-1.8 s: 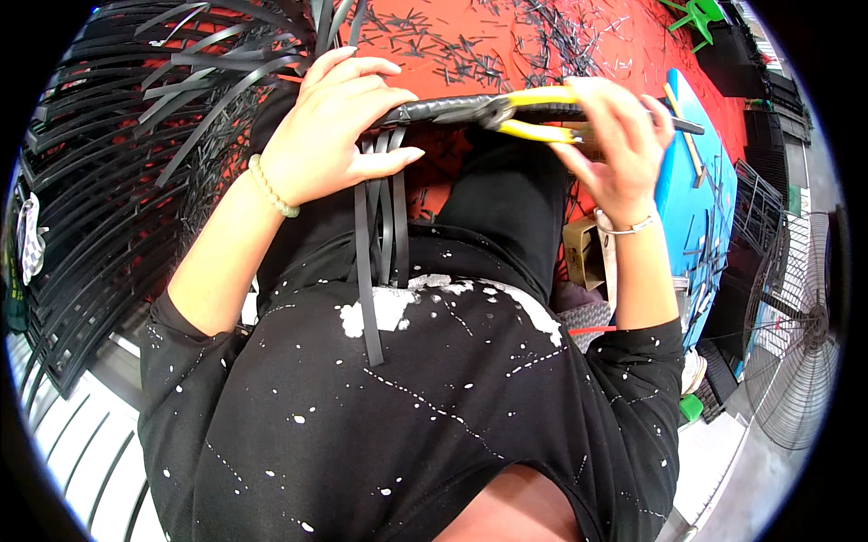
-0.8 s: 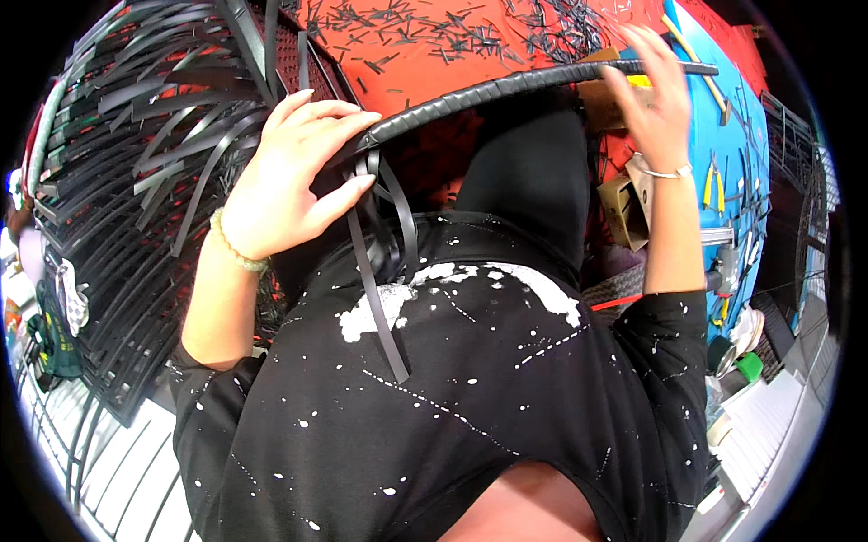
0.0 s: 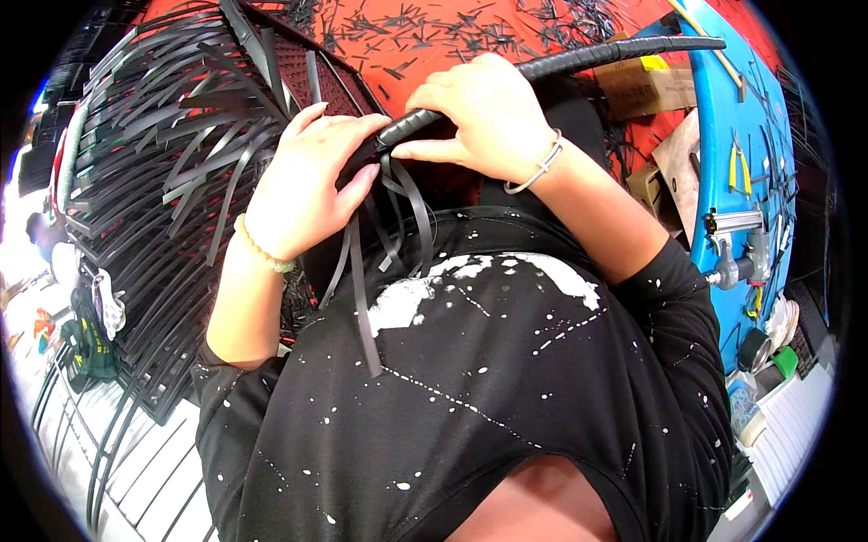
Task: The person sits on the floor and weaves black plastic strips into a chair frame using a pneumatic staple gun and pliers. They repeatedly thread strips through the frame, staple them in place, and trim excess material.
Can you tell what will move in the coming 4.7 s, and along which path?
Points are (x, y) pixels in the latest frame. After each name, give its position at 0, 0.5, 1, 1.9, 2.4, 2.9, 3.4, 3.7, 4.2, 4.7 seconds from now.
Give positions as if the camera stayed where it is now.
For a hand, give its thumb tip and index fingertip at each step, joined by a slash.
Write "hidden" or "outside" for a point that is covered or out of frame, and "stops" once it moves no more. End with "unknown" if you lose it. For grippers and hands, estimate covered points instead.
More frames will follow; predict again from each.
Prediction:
black woven chair frame: (529, 70) (529, 69) (533, 70) (516, 70) (505, 70) (409, 96) (419, 107) (411, 119) (417, 114) (508, 72)
black plastic strip: (359, 278) (359, 278) (322, 96) (332, 90) (331, 86) (355, 89) (365, 113) (364, 131) hidden hidden
left hand: (365, 171)/(383, 123) (375, 170)/(384, 116) (357, 119)/(379, 115) (302, 51)/(352, 54) (327, 67)/(340, 37) (389, 175)/(324, 93) (392, 184)/(337, 103) (384, 180)/(336, 120) (375, 182)/(376, 165) (386, 183)/(391, 164)
right hand: (401, 154)/(423, 112) (403, 159)/(422, 108) (398, 155)/(430, 114) (395, 155)/(405, 117) (387, 109)/(355, 98) (372, 56)/(363, 47) (367, 106)/(370, 108) (377, 121)/(377, 124) (396, 139)/(358, 122) (388, 148)/(376, 128)

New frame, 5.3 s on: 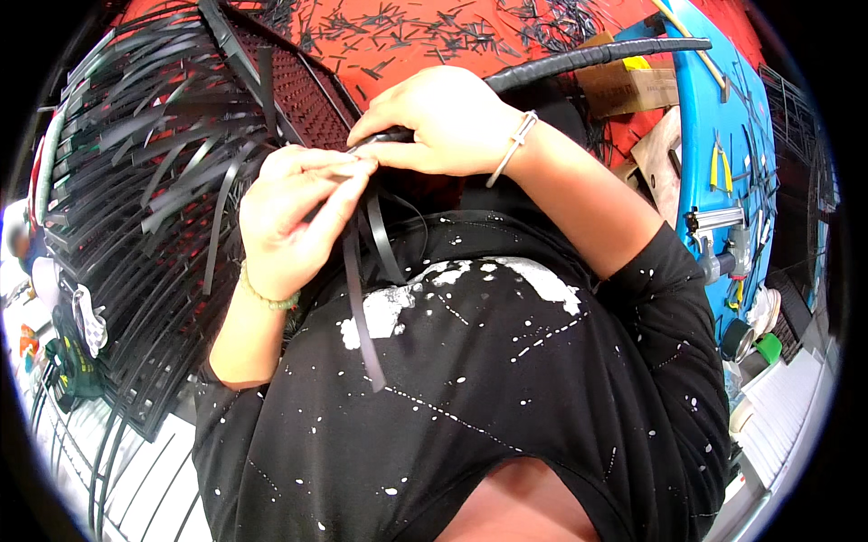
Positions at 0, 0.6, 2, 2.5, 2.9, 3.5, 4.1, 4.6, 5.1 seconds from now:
black woven chair frame: (505, 81) (511, 81) (514, 55) (508, 43) (447, 54) (444, 58) (431, 46) (482, 15) (473, 29)
grey pneumatic staple gun: (723, 245) (723, 245) (723, 245) (723, 245) (723, 245) (717, 240) (736, 227) (420, 142) (381, 149)
left hand: (359, 184)/(364, 169) (354, 188)/(357, 184) (338, 115)/(322, 122) (311, 73)/(300, 80) (301, 43)/(293, 53) (288, 50)/(280, 59) (314, 37)/(301, 52) (306, 35)/(282, 62) (303, 39)/(300, 49)
right hand: (370, 159)/(360, 140) (371, 141)/(394, 135) (347, 134)/(356, 97) (337, 111)/(339, 71) (549, 110)/(561, 61) (734, 253)/(719, 257) (746, 219)/(741, 221) (505, 158)/(486, 90) (445, 168)/(402, 111)

